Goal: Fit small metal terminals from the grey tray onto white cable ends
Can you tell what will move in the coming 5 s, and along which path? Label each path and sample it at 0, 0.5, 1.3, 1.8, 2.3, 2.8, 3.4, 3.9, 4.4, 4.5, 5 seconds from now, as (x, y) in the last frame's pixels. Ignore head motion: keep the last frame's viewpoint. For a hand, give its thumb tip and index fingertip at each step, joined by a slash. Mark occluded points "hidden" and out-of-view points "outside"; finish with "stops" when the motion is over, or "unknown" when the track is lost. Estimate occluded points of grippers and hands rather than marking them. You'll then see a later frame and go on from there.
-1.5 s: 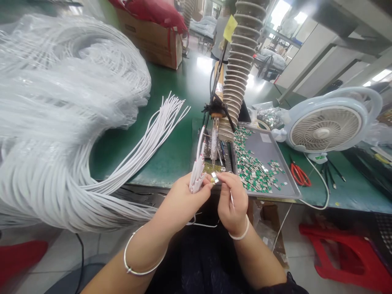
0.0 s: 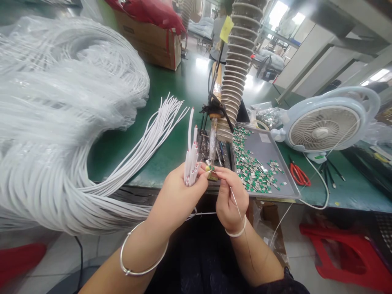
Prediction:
bunch of white cables: (191, 164) (195, 176) (186, 184) (189, 183) (193, 181) (194, 180) (192, 175) (192, 171) stops
thin solder wire: (236, 204) (236, 209) (264, 193) (258, 190) (236, 201) (235, 202) (236, 203) (235, 207) stops
small green and metal terminal: (209, 167) (211, 176) hidden hidden hidden hidden hidden hidden hidden hidden hidden
small green and metal terminal: hidden hidden hidden (247, 169) (216, 181) (215, 180) (214, 178) (215, 173) stops
left hand: (187, 172)/(188, 175) (189, 181)/(189, 187) (180, 188)/(180, 188) (182, 186)/(183, 189) (187, 183)/(187, 182) (188, 184)/(190, 181) (187, 180)/(187, 178) (188, 175)/(188, 174) stops
right hand: (201, 181)/(194, 173) (202, 188)/(194, 182) (230, 174)/(227, 173) (229, 171)/(222, 169) (201, 185)/(197, 180) (198, 184)/(194, 181) (206, 190)/(201, 178) (203, 188)/(196, 180) (202, 184)/(195, 174) stops

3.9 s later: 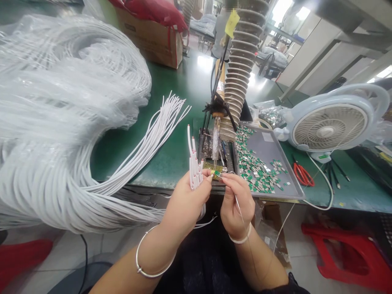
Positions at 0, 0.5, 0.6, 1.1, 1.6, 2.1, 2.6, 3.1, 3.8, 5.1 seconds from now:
bunch of white cables: (195, 171) (195, 167) (195, 168) (194, 168) (195, 175) (197, 171) (196, 165) (195, 165) (187, 187) (189, 183)
thin solder wire: (239, 207) (238, 206) (238, 206) (237, 205) (232, 196) (243, 204) (240, 204) (240, 204) (238, 218) (264, 200)
small green and metal terminal: (219, 173) (219, 170) (219, 170) (219, 171) (217, 181) (216, 174) (215, 167) (215, 167) (219, 191) hidden
left hand: (191, 174)/(191, 174) (191, 172)/(191, 173) (191, 172)/(191, 173) (190, 172)/(192, 172) (191, 181)/(190, 184) (191, 179)/(188, 182) (190, 172)/(191, 173) (191, 171)/(191, 173) (184, 185)/(185, 191) (181, 186)/(180, 181)
right hand: (206, 188)/(200, 180) (205, 184)/(198, 174) (205, 184)/(198, 174) (205, 184)/(198, 175) (203, 182)/(196, 180) (208, 185)/(202, 175) (204, 182)/(197, 173) (203, 182)/(196, 173) (205, 196)/(197, 189) (229, 180)/(223, 178)

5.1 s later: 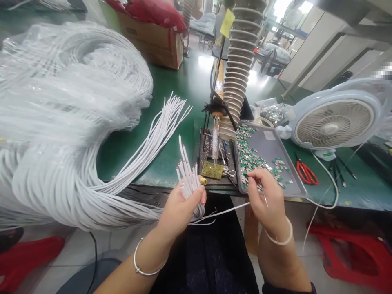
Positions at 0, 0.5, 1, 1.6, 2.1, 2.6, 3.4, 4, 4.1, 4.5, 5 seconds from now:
bunch of white cables: (190, 182) (191, 180) (197, 177) (198, 173) (200, 168) (199, 168) (200, 170) (198, 169) (199, 171) (195, 176) (197, 172)
thin solder wire: (265, 198) (237, 204) (235, 205) (241, 206) (237, 204) (235, 203) (235, 205) (236, 205) (238, 205) (234, 201) (243, 202)
small green and metal terminal: (249, 176) (217, 179) (217, 177) (216, 174) (218, 170) (218, 168) (217, 171) (218, 171) (218, 172) (215, 182) (213, 172)
left hand: (182, 185)/(182, 180) (187, 179)/(187, 182) (190, 180)/(191, 180) (189, 176)/(190, 175) (192, 173)/(193, 171) (193, 173)/(193, 169) (192, 173)/(191, 172) (190, 174)/(191, 174) (190, 176)/(190, 177) (191, 181)/(189, 186) (190, 178)/(188, 183)
right hand: (230, 179)/(224, 177) (204, 181)/(197, 184) (201, 179)/(195, 181) (208, 187)/(202, 176) (205, 182)/(197, 174) (203, 181)/(196, 172) (203, 184)/(196, 175) (204, 184)/(196, 176) (206, 185)/(200, 175) (201, 183)/(195, 183) (207, 183)/(200, 173)

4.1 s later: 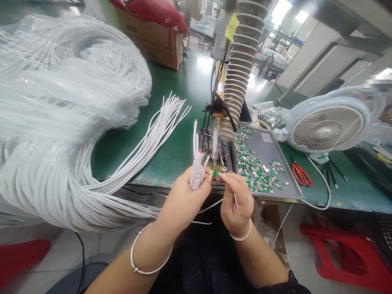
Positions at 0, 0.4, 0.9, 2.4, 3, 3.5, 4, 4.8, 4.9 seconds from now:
bunch of white cables: (197, 171) (194, 177) (196, 172) (196, 170) (180, 190) (182, 193) (187, 191) (187, 186) (186, 186)
thin solder wire: (236, 205) (232, 202) (241, 203) (236, 204) (275, 203) (283, 207) (268, 202) (253, 209) (245, 209)
small green and metal terminal: (216, 173) (214, 183) (211, 173) (211, 170) (244, 186) (242, 190) (242, 191) hidden hidden
left hand: (189, 177)/(189, 178) (190, 181)/(187, 186) (189, 178)/(186, 183) (189, 175)/(188, 177) (176, 186)/(180, 190) (179, 190)/(180, 200) (182, 199)/(181, 193) (182, 192)/(181, 192) (181, 192)/(180, 191)
right hand: (205, 185)/(199, 175) (200, 183)/(193, 183) (205, 184)/(199, 174) (202, 184)/(193, 177) (236, 183)/(228, 178) (242, 184)/(233, 178) (226, 180)/(224, 178) (219, 189)/(213, 186) (215, 196)/(208, 193)

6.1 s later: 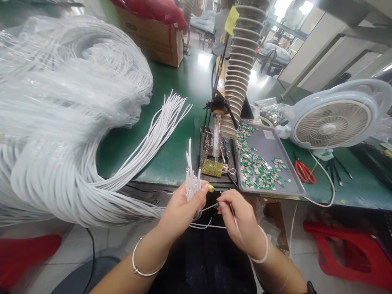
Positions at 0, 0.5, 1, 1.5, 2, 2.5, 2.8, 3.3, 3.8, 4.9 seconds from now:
bunch of white cables: (193, 185) (198, 178) (198, 178) (197, 172) (198, 165) (197, 165) (196, 167) (198, 164) (197, 163) (198, 168)
thin solder wire: (237, 224) (238, 199) (233, 193) (241, 204) (234, 202) (233, 201) (233, 204) (233, 200) (234, 200) (241, 199)
small green and metal terminal: (219, 204) (220, 178) (218, 178) (217, 173) (219, 167) (219, 166) (217, 169) (219, 166) (220, 166) (215, 171)
left hand: (185, 186)/(187, 186) (193, 181)/(194, 178) (192, 181)/(193, 178) (192, 174)/(191, 174) (193, 168)/(193, 169) (193, 168)/(193, 168) (190, 171)/(190, 170) (192, 169)/(191, 169) (193, 168)/(192, 168) (193, 176)/(191, 180)
right hand: (201, 203)/(195, 204) (203, 179)/(202, 181) (203, 182)/(200, 178) (208, 188)/(204, 178) (203, 180)/(196, 172) (202, 178)/(196, 171) (202, 182)/(196, 175) (203, 179)/(196, 171) (203, 179)/(195, 171) (207, 182)/(203, 170)

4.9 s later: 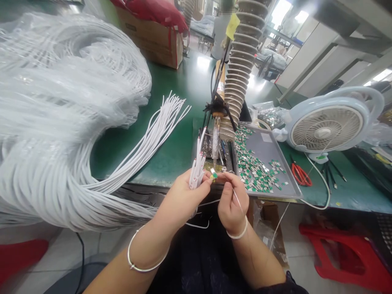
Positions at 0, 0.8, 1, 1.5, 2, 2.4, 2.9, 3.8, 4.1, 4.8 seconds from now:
bunch of white cables: (197, 171) (196, 163) (196, 163) (198, 178) (182, 186) (194, 196) (189, 188) (196, 179) (195, 179) (197, 172)
thin solder wire: (239, 202) (239, 202) (238, 201) (237, 206) (264, 242) (270, 195) (266, 187) (232, 193) (230, 194) (237, 205)
small green and metal terminal: (214, 173) (213, 164) (213, 164) (214, 178) (230, 201) hidden hidden hidden hidden hidden
small green and metal terminal: hidden hidden hidden hidden hidden hidden (250, 166) (216, 179) (216, 179) (217, 174)
left hand: (191, 179)/(189, 182) (191, 170)/(190, 171) (191, 170)/(189, 172) (191, 184)/(190, 187) (173, 187)/(178, 192) (184, 195)/(185, 199) (182, 188)/(186, 191) (190, 181)/(191, 179) (190, 180)/(190, 179) (192, 175)/(191, 174)
right hand: (205, 184)/(201, 173) (201, 180)/(195, 173) (201, 180)/(194, 173) (201, 187)/(193, 181) (222, 219)/(213, 210) (232, 173)/(228, 171) (230, 170)/(224, 167) (199, 181)/(197, 182) (202, 183)/(199, 177) (204, 189)/(199, 180)

